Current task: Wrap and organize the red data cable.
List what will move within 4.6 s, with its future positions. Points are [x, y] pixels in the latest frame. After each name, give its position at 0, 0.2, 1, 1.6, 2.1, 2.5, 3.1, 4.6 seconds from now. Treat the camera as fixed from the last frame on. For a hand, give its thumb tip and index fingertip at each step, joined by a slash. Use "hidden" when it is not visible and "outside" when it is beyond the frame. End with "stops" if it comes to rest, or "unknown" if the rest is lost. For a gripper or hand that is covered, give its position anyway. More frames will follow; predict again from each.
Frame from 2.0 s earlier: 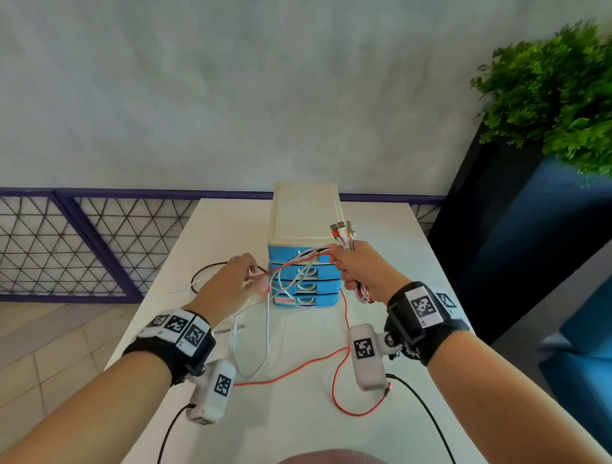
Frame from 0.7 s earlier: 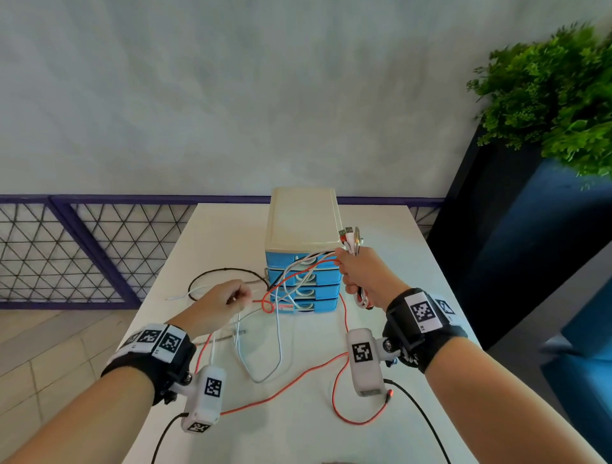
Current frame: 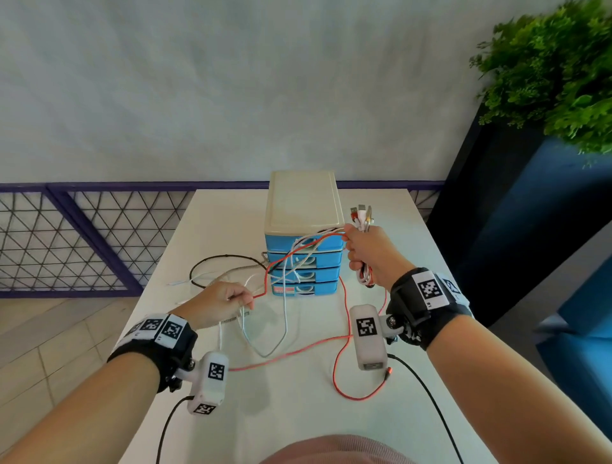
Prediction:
bundle of red, white and black cables: [311, 251] [310, 256] [329, 265] [316, 249] [331, 262] [329, 267] [336, 255] [352, 264]
left hand: [248, 299]/[252, 312] [225, 301]/[232, 310] [302, 260]/[291, 290] [296, 256]/[293, 287] [311, 264]/[304, 284] [304, 276]/[315, 254] [341, 289]/[327, 308] [327, 305]/[306, 319]
right hand: [346, 226]/[345, 236] [344, 230]/[344, 241] [319, 268]/[319, 276] [319, 237]/[318, 248] [330, 222]/[316, 251] [302, 235]/[311, 253] [340, 204]/[336, 225] [365, 193]/[367, 213]

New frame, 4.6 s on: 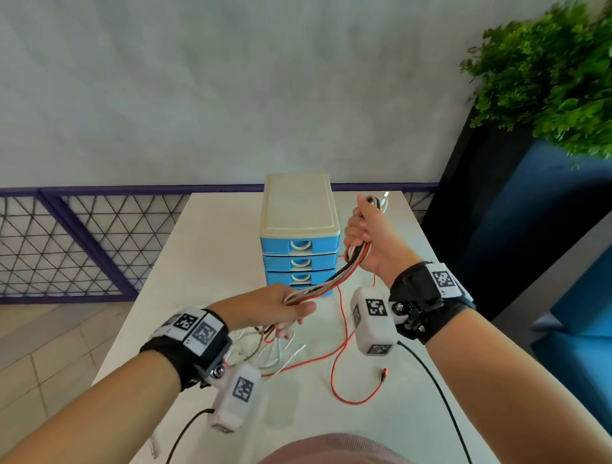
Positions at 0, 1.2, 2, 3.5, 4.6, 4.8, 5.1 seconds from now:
bundle of red, white and black cables: [346, 266] [321, 295] [322, 299] [326, 265] [331, 252] [333, 252] [340, 246]
left hand: [321, 307]/[301, 321] [299, 266]/[297, 255] [305, 266]/[291, 252] [286, 260]/[288, 284] [324, 265]/[311, 268] [339, 268]/[325, 288] [332, 289]/[324, 303]
right hand: [358, 195]/[361, 215] [294, 280]/[279, 280] [291, 282]/[296, 282] [315, 245]/[319, 255] [312, 218]/[310, 243] [332, 208]/[330, 229] [352, 188]/[345, 211]

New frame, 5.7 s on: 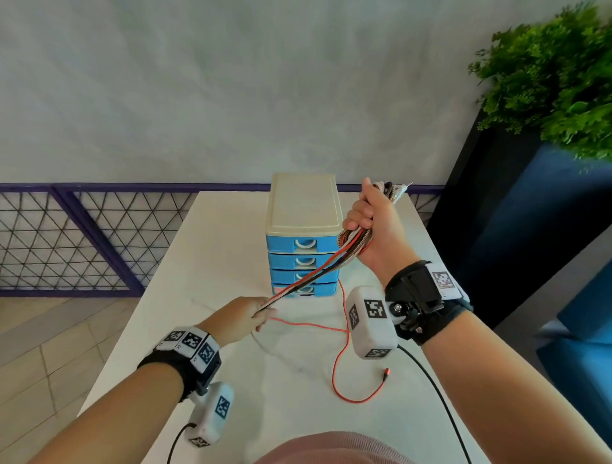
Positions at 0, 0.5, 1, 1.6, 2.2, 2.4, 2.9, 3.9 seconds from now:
bundle of red, white and black cables: [349, 247] [343, 270] [339, 269] [353, 260] [356, 253] [356, 250] [358, 257] [348, 284]
left hand: [276, 311]/[268, 323] [302, 322]/[300, 268] [338, 295]/[335, 306] [313, 268]/[331, 286] [319, 270]/[312, 296] [301, 269]/[305, 288] [292, 269]/[296, 299] [293, 273]/[290, 279]
right hand: [363, 181]/[368, 202] [344, 209]/[352, 230] [341, 210]/[349, 227] [354, 200]/[362, 215] [367, 193]/[374, 213] [370, 191]/[378, 211] [370, 200]/[375, 214] [322, 256]/[325, 262]

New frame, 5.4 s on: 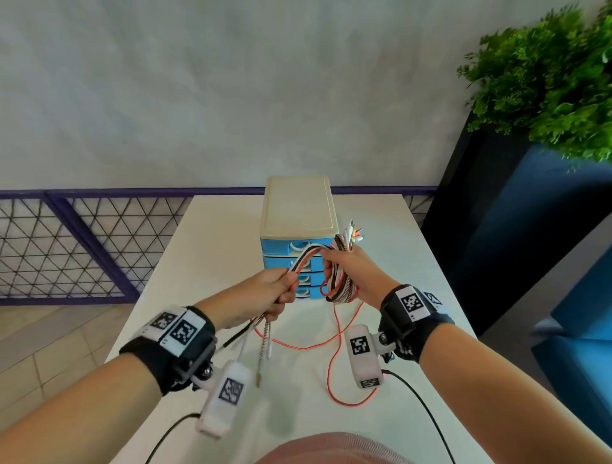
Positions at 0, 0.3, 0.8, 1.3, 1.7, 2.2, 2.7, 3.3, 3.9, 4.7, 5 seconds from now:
bundle of red, white and black cables: [337, 274] [330, 277] [329, 276] [338, 253] [348, 253] [341, 275] [328, 282] [328, 303] [335, 268] [327, 262] [326, 265]
left hand: [297, 271]/[294, 288] [318, 272]/[308, 285] [309, 284]/[313, 282] [331, 276]/[319, 258] [321, 299]/[315, 321] [307, 285]/[292, 287] [312, 290]/[300, 255] [308, 306]/[300, 256] [297, 259]/[302, 266] [333, 259]/[320, 267] [333, 266]/[318, 274]
right hand: [321, 254]/[323, 265] [320, 244]/[312, 260] [315, 234]/[302, 256] [326, 232]/[326, 241] [347, 221]/[351, 230] [320, 254]/[316, 262] [301, 265]/[294, 272] [298, 294]/[295, 292] [320, 255]/[321, 254] [315, 218]/[296, 243] [302, 251]/[309, 251]

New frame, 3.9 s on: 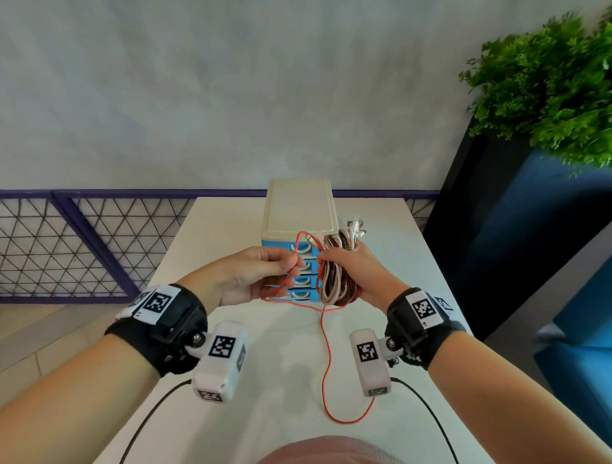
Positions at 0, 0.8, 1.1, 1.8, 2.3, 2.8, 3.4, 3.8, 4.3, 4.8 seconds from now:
bundle of red, white and black cables: [335, 270] [326, 263] [325, 266] [378, 224] [349, 255] [352, 256] [336, 264] [336, 258] [367, 242] [337, 278]
left hand: [297, 260]/[301, 267] [332, 261]/[319, 269] [332, 267]/[317, 276] [295, 301]/[300, 310] [293, 231]/[302, 239] [285, 226]/[288, 248] [334, 258]/[334, 261] [324, 250]/[320, 269] [300, 293]/[302, 305] [312, 253]/[307, 259]
right hand: [320, 257]/[321, 256] [315, 220]/[296, 245] [302, 253]/[309, 253] [368, 200]/[365, 203] [329, 242]/[323, 244] [334, 243]/[335, 244] [324, 218]/[313, 245] [322, 240]/[328, 242] [356, 221]/[352, 224] [314, 262]/[307, 263]

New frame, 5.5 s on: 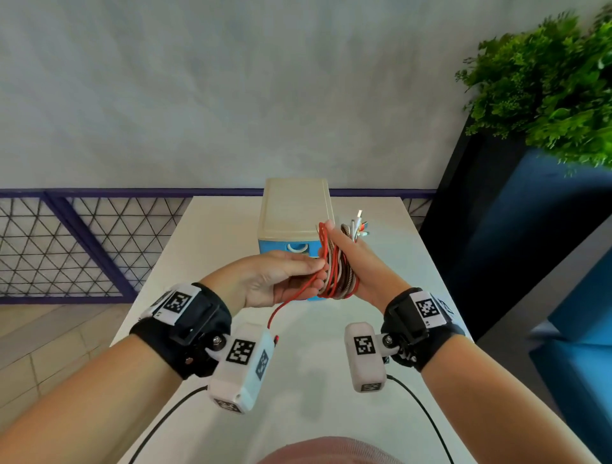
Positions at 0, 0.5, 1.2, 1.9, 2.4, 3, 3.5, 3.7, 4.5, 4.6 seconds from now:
bundle of red, white and black cables: [337, 264] [359, 247] [332, 281] [339, 268] [360, 251] [329, 284] [322, 293] [317, 310] [319, 323] [321, 324]
left hand: [324, 263]/[329, 270] [302, 278]/[293, 293] [305, 267]/[304, 267] [311, 264]/[318, 274] [302, 283]/[303, 298] [311, 266]/[298, 247] [307, 306]/[331, 244] [301, 311]/[327, 251] [305, 302]/[314, 278] [305, 305]/[314, 280]
right hand: [323, 223]/[317, 242] [352, 225]/[353, 227] [305, 262]/[301, 266] [318, 230]/[318, 253] [355, 222]/[351, 233] [305, 265]/[301, 267] [293, 261]/[284, 267] [288, 292]/[283, 292] [284, 313]/[284, 314] [282, 316]/[287, 316]

